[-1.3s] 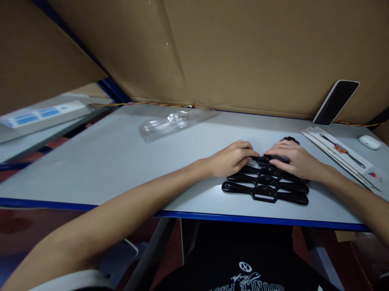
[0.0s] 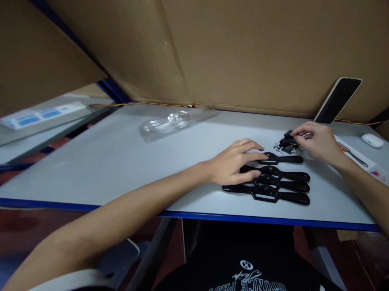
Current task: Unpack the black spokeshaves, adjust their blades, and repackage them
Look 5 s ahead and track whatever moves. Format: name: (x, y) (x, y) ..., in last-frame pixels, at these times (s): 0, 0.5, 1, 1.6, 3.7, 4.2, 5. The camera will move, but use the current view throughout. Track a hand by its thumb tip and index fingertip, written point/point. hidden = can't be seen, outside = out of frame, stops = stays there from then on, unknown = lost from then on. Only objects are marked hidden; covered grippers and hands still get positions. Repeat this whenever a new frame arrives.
black spokeshave: (266, 192) (266, 192) (267, 181) (265, 173) (257, 179) stops
black spokeshave: (267, 182) (267, 181) (269, 172) (269, 167) (266, 168) stops
black spokeshave: (270, 172) (270, 172) (270, 164) (267, 160) (262, 159) stops
black spokeshave: (269, 158) (269, 158) (268, 156) (264, 153) (260, 150) stops
clear plastic blister pack: (175, 122) (175, 122) (175, 122) (175, 122) hidden (189, 142) (193, 131)
left hand: (260, 173)/(267, 161) (259, 203)/(272, 173) (259, 187)/(269, 167) (253, 175)/(263, 165) unknown
right hand: (296, 136)/(290, 137) (293, 139)/(291, 140) (292, 139)/(292, 145) (288, 142)/(290, 150) (290, 141)/(289, 145) (286, 145)/(282, 140) (289, 142)/(282, 142)

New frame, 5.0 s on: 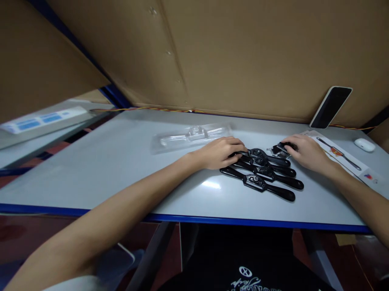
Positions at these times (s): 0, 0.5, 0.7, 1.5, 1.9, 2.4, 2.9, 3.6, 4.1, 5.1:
black spokeshave: (255, 183) (255, 183) (255, 183) (255, 183) (255, 183) (255, 183) (255, 183) (255, 183) (250, 192) (251, 192)
black spokeshave: (264, 172) (264, 172) (264, 172) (264, 172) (264, 172) (264, 172) (264, 172) (264, 172) (258, 182) (259, 183)
black spokeshave: (261, 163) (261, 163) (261, 163) (261, 163) (261, 163) (261, 163) (261, 163) (257, 163) (252, 172) (256, 172)
gray slotted steel blade: hidden hidden hidden (289, 146) (287, 144) (259, 149) stops
left hand: (240, 155)/(248, 154) (241, 154)/(247, 154) (238, 141)/(241, 147) (246, 163)/(247, 164) (243, 149)/(235, 158) (242, 152)/(247, 151) (242, 151)/(246, 152) (249, 157)/(253, 149) (252, 159)/(259, 148) (257, 147)/(258, 148)
right hand: (285, 146)/(279, 146) (286, 145)/(277, 145) (292, 142)/(282, 145) (286, 148)/(284, 145) (284, 142)/(289, 144) (260, 146)/(261, 150) (272, 140)/(271, 148) (266, 163)/(267, 167) (260, 169)/(264, 171) (274, 144)/(267, 144)

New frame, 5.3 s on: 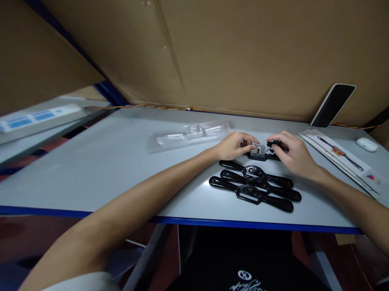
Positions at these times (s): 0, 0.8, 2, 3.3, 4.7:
small black cap plate: (272, 144) (258, 152) stops
left hand: (257, 147)/(258, 148) (253, 147)/(256, 150) (255, 155)/(258, 150) stops
right hand: (273, 145)/(266, 144) (264, 153)/(258, 150) (277, 147)/(273, 150) (274, 155)/(275, 158) (272, 153)/(272, 156)

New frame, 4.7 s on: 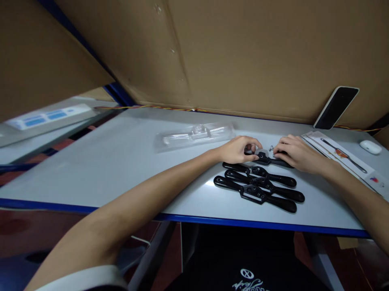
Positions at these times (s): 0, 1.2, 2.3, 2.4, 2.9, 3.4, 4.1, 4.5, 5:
small silver screw: (273, 150) (258, 154) stops
right hand: (275, 154)/(274, 157) (265, 156)/(257, 159) (265, 155)/(264, 159) (265, 155)/(264, 158) (262, 156)/(266, 160) (266, 160)/(263, 164) (265, 162)/(261, 163) (269, 159)/(255, 158) (266, 157)/(259, 157)

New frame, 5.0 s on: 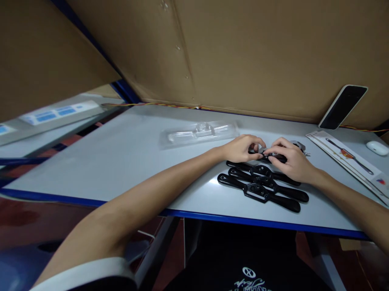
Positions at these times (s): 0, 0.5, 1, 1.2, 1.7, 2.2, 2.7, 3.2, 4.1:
right hand: (270, 157)/(263, 156) (268, 154)/(266, 155) (268, 158)/(270, 161) (268, 159)/(263, 156) (265, 156)/(266, 157) (268, 156)/(271, 161) (267, 158)/(260, 153) (272, 154)/(268, 147) (268, 158)/(262, 153)

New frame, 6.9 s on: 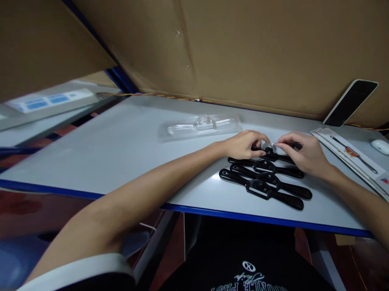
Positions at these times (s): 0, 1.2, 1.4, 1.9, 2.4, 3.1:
small silver screw: (274, 145) (272, 147) (269, 151) stops
right hand: (277, 144)/(276, 147) (275, 147)/(274, 150) (273, 151)/(272, 154) (274, 151)/(272, 156) (273, 152)/(272, 156) (271, 156)/(265, 157)

